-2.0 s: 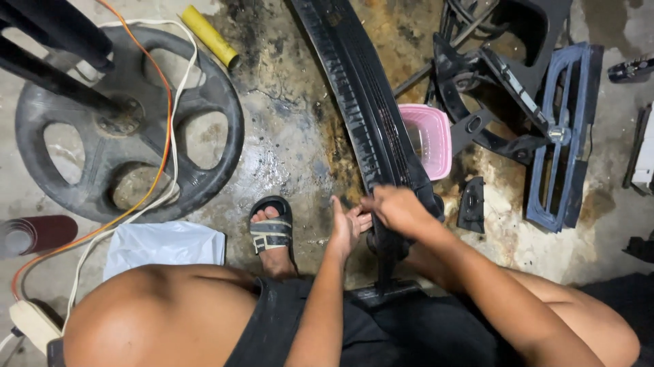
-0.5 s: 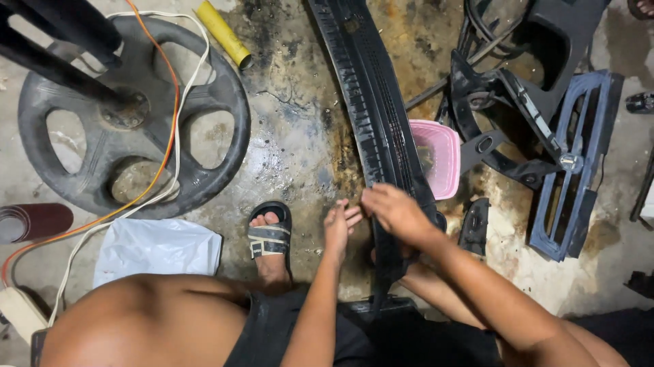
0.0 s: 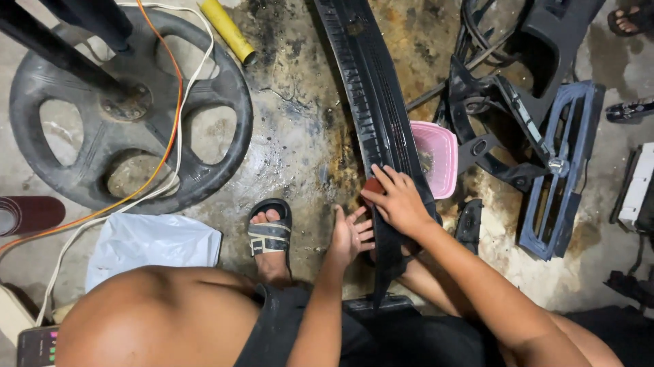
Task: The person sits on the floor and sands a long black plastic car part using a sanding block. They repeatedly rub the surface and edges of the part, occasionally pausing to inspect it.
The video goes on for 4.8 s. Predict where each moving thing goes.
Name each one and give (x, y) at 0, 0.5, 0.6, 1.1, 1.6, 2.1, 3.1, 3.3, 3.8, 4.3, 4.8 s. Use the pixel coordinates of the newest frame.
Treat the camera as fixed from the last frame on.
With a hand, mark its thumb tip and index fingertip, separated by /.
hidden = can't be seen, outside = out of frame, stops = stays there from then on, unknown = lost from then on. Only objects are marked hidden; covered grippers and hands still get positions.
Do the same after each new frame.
reddish-brown sandpaper block: (373, 189) (379, 200) (370, 184) (374, 198) (370, 224) (368, 191) (358, 167) (357, 155) (358, 152) (370, 205) (370, 210)
left hand: (335, 205)/(363, 207) (339, 206)/(367, 215) (342, 207)/(368, 216) (343, 208)/(368, 221) (342, 204)/(369, 216) (343, 203)/(368, 217) (345, 207)/(371, 221) (346, 203)/(374, 218) (346, 207)/(374, 222) (351, 205)/(373, 222) (359, 203)/(371, 221)
right hand: (375, 205)/(365, 196) (383, 220)/(369, 206) (375, 199)/(364, 184) (380, 212)/(368, 197) (377, 238)/(366, 220) (371, 204)/(362, 188) (360, 176)/(353, 162) (363, 168)/(355, 153) (362, 164)/(357, 149) (375, 215)/(366, 198) (375, 215)/(367, 200)

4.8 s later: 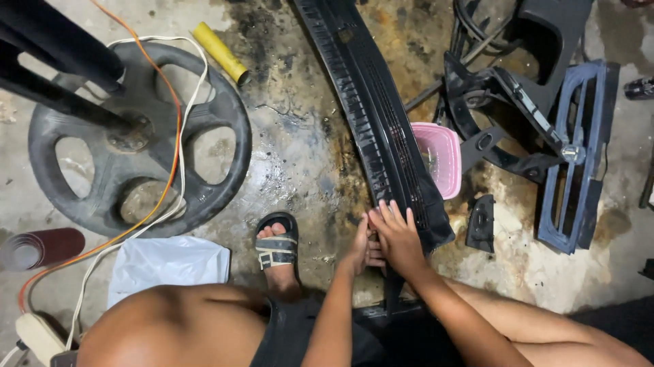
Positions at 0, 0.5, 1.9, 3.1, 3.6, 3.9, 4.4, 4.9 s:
reddish-brown sandpaper block: (373, 217) (363, 171) hidden (429, 231) (438, 234) (437, 236) (439, 229) (440, 228)
left hand: (362, 210)/(378, 227) (356, 211)/(382, 228) (360, 209)/(383, 226) (408, 267)/(387, 251) (412, 218)/(397, 207) (440, 240)/(430, 223) (438, 233)/(427, 217) (438, 231)/(425, 216)
right hand: (378, 222)/(368, 207) (366, 178)/(357, 163) (390, 232)/(375, 217) (435, 231)/(424, 223) (443, 230)/(431, 226) (440, 233)/(430, 227) (442, 243)/(441, 223) (444, 241)/(446, 220)

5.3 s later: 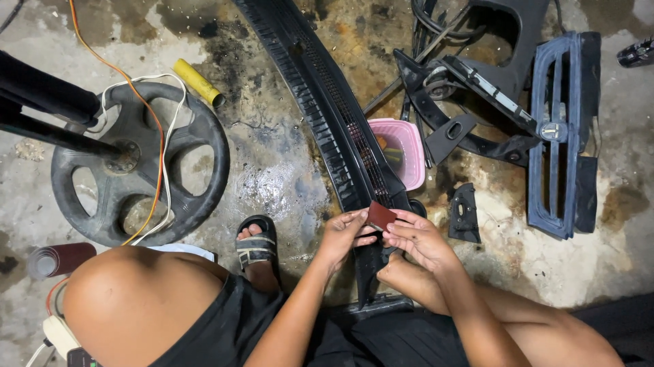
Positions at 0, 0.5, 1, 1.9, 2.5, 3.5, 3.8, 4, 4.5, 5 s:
reddish-brown sandpaper block: (380, 216) (383, 214) (382, 218) (377, 231) (385, 229) (369, 224) (373, 220) (352, 199) (342, 182) (331, 165)
left hand: (367, 212)/(370, 209) (369, 216)/(372, 209) (372, 216)/(373, 210) (376, 217)/(374, 216) (382, 216)/(376, 224) (362, 210)/(361, 218) (331, 218)/(329, 209) (374, 253)/(367, 232) (363, 278)/(363, 264) (364, 262)/(370, 248)
right hand: (387, 227)/(389, 212) (391, 224)/(391, 213) (383, 227)/(388, 217) (375, 227)/(375, 222) (392, 207)/(382, 227) (367, 220)/(365, 221) (375, 217)/(374, 208) (359, 207)/(349, 194) (365, 259)/(343, 238) (340, 164)/(333, 154)

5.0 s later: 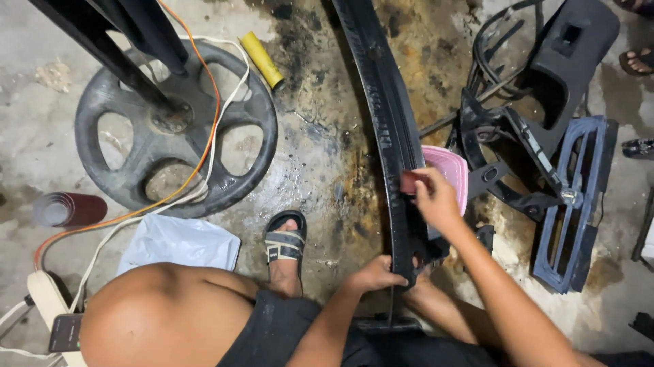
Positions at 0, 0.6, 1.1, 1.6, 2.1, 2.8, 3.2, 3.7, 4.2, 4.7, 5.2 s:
long black plastic car cowl panel: (391, 124) (387, 112) (364, 111) (362, 115) (368, 114) (369, 107) (362, 109) (365, 103) (367, 100) (373, 116) (382, 128)
reddish-brown sandpaper block: (409, 182) (401, 183) (323, 240) (334, 231) (339, 246) (340, 264) (338, 270) (347, 272) (360, 172) (396, 173) (420, 160)
left hand: (407, 282)/(412, 269) (386, 286)/(409, 273) (327, 316)/(370, 305) (337, 321)/(368, 290) (305, 283)/(374, 284) (349, 292)/(369, 285) (352, 298)/(373, 287) (353, 288)/(371, 279) (335, 277)/(374, 276) (349, 285)/(384, 291) (363, 299)/(395, 287)
right hand: (420, 184)/(414, 173) (425, 196)/(403, 185) (353, 243)/(323, 247) (350, 254)/(326, 245) (363, 282)/(333, 272) (365, 294)/(337, 286) (364, 285)/(336, 276) (371, 287)/(344, 280) (394, 177)/(362, 167) (407, 173)/(385, 158) (430, 158)/(413, 148)

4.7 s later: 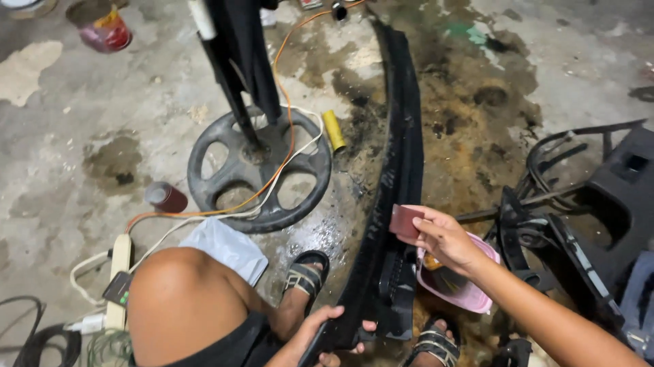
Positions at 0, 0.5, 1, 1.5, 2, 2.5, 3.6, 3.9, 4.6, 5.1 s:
long black plastic car cowl panel: (402, 178) (413, 188) (430, 181) (418, 186) (411, 183) (405, 183) (416, 180) (418, 181) (418, 188) (416, 187)
reddish-brown sandpaper block: (406, 222) (434, 222) (465, 262) (450, 277) (411, 247) (371, 276) (424, 249) (422, 251) (386, 301) (385, 300)
left hand: (341, 307)/(372, 327) (349, 321)/(383, 327) (373, 338)/(391, 326) (388, 334)/(388, 333) (390, 339)/(386, 333) (378, 354)/(381, 340) (377, 352)/(377, 341) (383, 348)/(379, 338) (387, 318)/(384, 302) (376, 311)/(383, 301)
right hand: (413, 222)/(400, 209) (443, 221)/(431, 212) (474, 267)/(459, 257) (458, 278)/(446, 269) (417, 250)/(409, 237) (388, 288)/(363, 281) (428, 249)/(421, 240) (431, 251)/(421, 237) (390, 298)/(383, 292) (383, 318)/(378, 293)

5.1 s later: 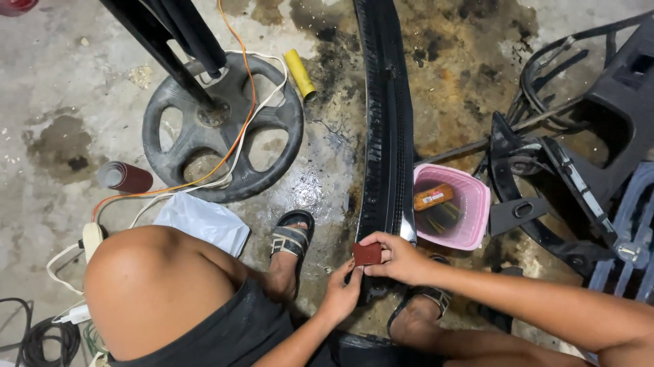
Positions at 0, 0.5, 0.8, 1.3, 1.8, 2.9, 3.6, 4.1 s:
reddish-brown sandpaper block: (367, 254) (366, 250) (366, 252) (366, 259) (372, 264) (377, 266) (377, 273) (375, 266)
left hand: (359, 265)/(366, 254) (358, 263)/(365, 251) (354, 260)/(368, 254) (364, 265)/(368, 267) (370, 272)/(374, 273) (365, 270)/(370, 266) (366, 274)/(365, 280) (368, 273)/(364, 278)
right hand: (365, 273)/(358, 248) (370, 263)/(359, 238) (372, 262)/(358, 241) (375, 266)/(362, 243) (376, 270)/(369, 262) (381, 270)/(372, 265) (382, 275)/(377, 269) (378, 270)/(375, 266)

